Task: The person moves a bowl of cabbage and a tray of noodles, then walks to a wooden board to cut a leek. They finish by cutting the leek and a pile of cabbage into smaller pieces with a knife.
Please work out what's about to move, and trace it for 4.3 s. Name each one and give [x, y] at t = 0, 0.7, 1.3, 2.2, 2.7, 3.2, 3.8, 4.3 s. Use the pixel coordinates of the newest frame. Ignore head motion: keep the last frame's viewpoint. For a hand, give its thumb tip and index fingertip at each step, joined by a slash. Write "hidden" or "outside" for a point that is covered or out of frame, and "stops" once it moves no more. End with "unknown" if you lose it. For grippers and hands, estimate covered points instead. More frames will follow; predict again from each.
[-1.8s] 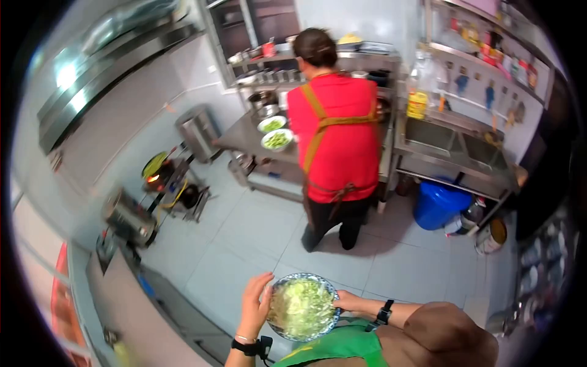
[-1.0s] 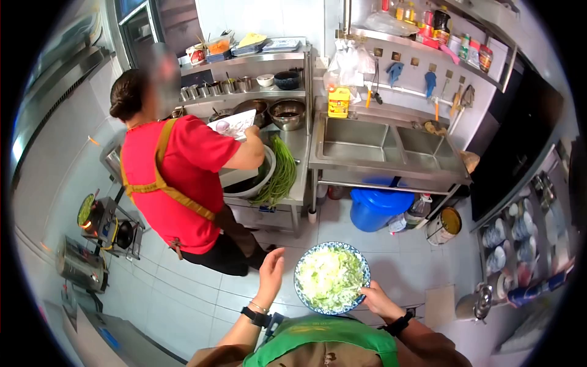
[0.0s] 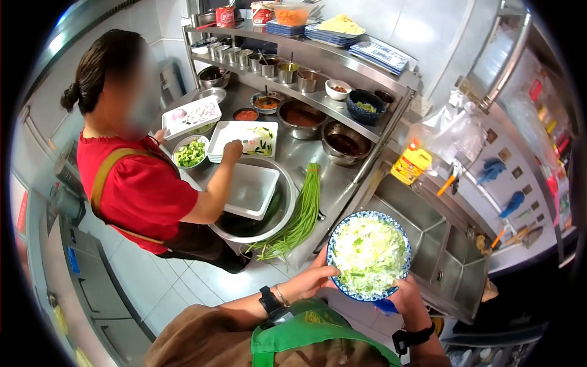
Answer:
blue-patterned bowl of chopped cabbage: [369, 255] [361, 181] [326, 158] [322, 161] [322, 162] [322, 163] [323, 160] [328, 128]
rectangular plate of yellow noodles: [340, 27] [340, 27] [339, 26] [331, 27] [331, 24] [326, 23] [332, 23] [382, 43]
left hand: [338, 271]/[339, 242] [354, 204]/[345, 183] [314, 177]/[306, 159] [312, 177]/[300, 164] [310, 180]/[295, 164] [311, 181]/[299, 164] [311, 176]/[301, 160] [312, 138]/[314, 130]
right hand: [392, 279]/[384, 263] [428, 104]/[422, 104] [351, 31]/[346, 30] [348, 34]/[346, 35] [345, 28]/[345, 29] [339, 26]/[340, 26] [349, 28]/[350, 25] [404, 50]/[407, 50]

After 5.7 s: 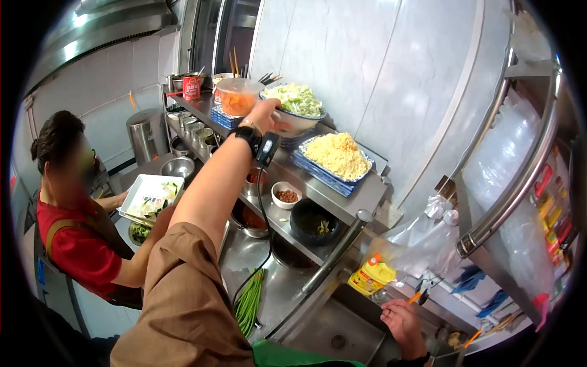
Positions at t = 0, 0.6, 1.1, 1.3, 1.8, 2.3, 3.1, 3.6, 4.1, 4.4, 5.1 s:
large metal basin with cucumbers and a white tray: [169, 292] [169, 292] [169, 292] [169, 292] [169, 292] [169, 292] [193, 299] [201, 298] stops
left hand: [280, 101]/[280, 102] [276, 106]/[272, 98] [287, 330]/[289, 321] [263, 351]/[260, 343] outside outside outside [179, 364]/[180, 363] [181, 364]/[182, 362] outside unknown
right hand: [394, 304]/[392, 301] [357, 315]/[354, 314] [352, 331]/[351, 329] [333, 330]/[330, 329] [272, 348]/[270, 348] [234, 352]/[232, 354] [234, 304]/[236, 300] [237, 303]/[240, 301] [242, 295]/[247, 297] [237, 296]/[238, 294] outside

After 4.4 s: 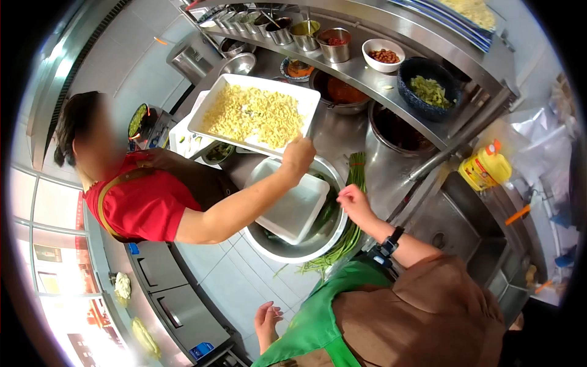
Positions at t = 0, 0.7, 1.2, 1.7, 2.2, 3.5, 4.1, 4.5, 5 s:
left hand: [270, 305]/[272, 301] outside outside outside outside outside outside outside outside
right hand: [337, 196]/[339, 193] [246, 336]/[249, 336] [247, 311]/[249, 312] [229, 291]/[230, 291] [194, 354]/[194, 353] outside outside [179, 365]/outside outside

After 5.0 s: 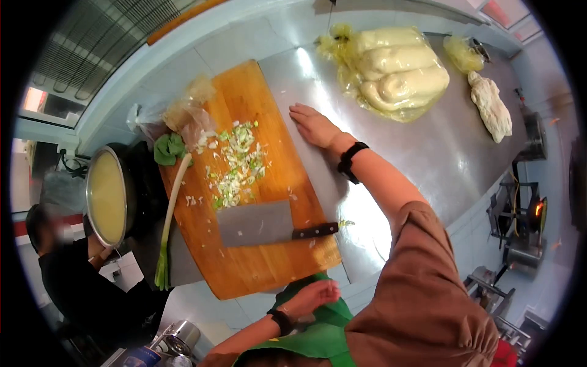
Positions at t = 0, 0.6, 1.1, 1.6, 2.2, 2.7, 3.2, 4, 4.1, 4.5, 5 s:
cleaver with a dark handle: [263, 224] [263, 224] [263, 224] [263, 224] [253, 221] [222, 237] [272, 268] [250, 130] [249, 148] [223, 152] [239, 183]
long leek with green leaves: [167, 224] [167, 224] [167, 224] [167, 224] [171, 223] [176, 220] [165, 251] [204, 289] [211, 285] [232, 266] [225, 262]
small pile of chopped cabbage bits: [237, 163] [237, 163] [237, 163] [237, 163] [237, 163] [237, 163] [237, 163] [236, 151] [237, 156] [243, 163] [225, 160]
left hand: [329, 282]/[338, 285] [330, 258]/[338, 252] [329, 263]/[335, 264] [251, 226]/[259, 225] [169, 250]/[158, 240] [170, 248]/[164, 243] [170, 280]/[164, 277] [203, 306]/[196, 301] [208, 298]/[201, 292] [234, 267]/[229, 260] [197, 226]/[192, 215]
right hand: [303, 123]/[294, 113] [346, 254]/[340, 245] [333, 283]/[329, 277] [316, 248]/[312, 241] [298, 230]/[293, 219] [250, 251]/[251, 240] [307, 253]/[301, 243] [282, 147]/[285, 139] [281, 156]/[284, 148] [256, 152]/[255, 144] [278, 186]/[268, 172]

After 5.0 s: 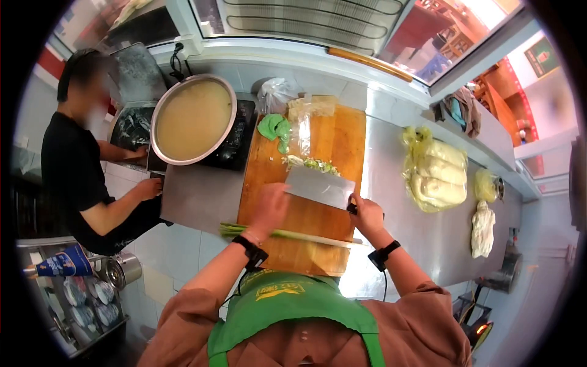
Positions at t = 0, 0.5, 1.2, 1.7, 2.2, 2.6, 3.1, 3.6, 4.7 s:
cleaver with a dark handle: [322, 188] [333, 209] [298, 230] [305, 215] [278, 229] [278, 230] [291, 231] [300, 228] [290, 234]
long leek with green leaves: [286, 234] [286, 234] [282, 227] [280, 225] [273, 229] [272, 227] [274, 227] [276, 229] [275, 236]
left hand: [291, 199]/[291, 190] [293, 182]/[294, 177] [245, 238]/[243, 231] [270, 229]/[275, 224] [262, 232]/[265, 225] [262, 232]/[263, 227] [261, 230]/[263, 225] [257, 227]/[263, 220] [255, 231]/[258, 227]
right hand: [351, 206]/[353, 195] [356, 242]/[358, 230] [314, 254]/[314, 251] [324, 239]/[327, 238] [308, 240]/[311, 237] [307, 238]/[306, 234] [323, 241]/[321, 237] [327, 239]/[330, 235] [319, 236]/[320, 232]

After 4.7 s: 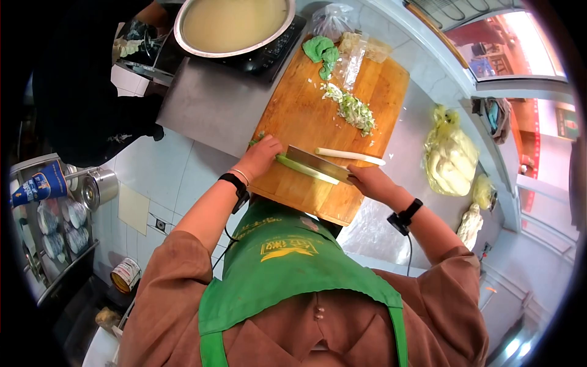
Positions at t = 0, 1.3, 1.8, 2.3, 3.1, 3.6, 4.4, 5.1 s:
cleaver with a dark handle: [319, 165] [327, 176] [367, 169] [347, 160] [318, 148] [341, 144] [301, 135] [319, 157]
white leek stalk section: [349, 155] [349, 155] [349, 155] [313, 152] [311, 154] [316, 155] [311, 156] [312, 159]
left hand: [273, 154]/[279, 150] [277, 151]/[281, 147] [323, 148]/[330, 144] [288, 144]/[295, 138] [286, 147]/[290, 141] [290, 139]/[296, 134] [289, 147]/[293, 142] [289, 147]/[293, 143]
right hand: [349, 176]/[351, 172] [358, 189]/[359, 186] [379, 196]/[381, 194] [366, 182]/[369, 181] [346, 159]/[346, 155] [363, 168]/[365, 165] [330, 153]/[330, 148] [344, 174]/[347, 170]

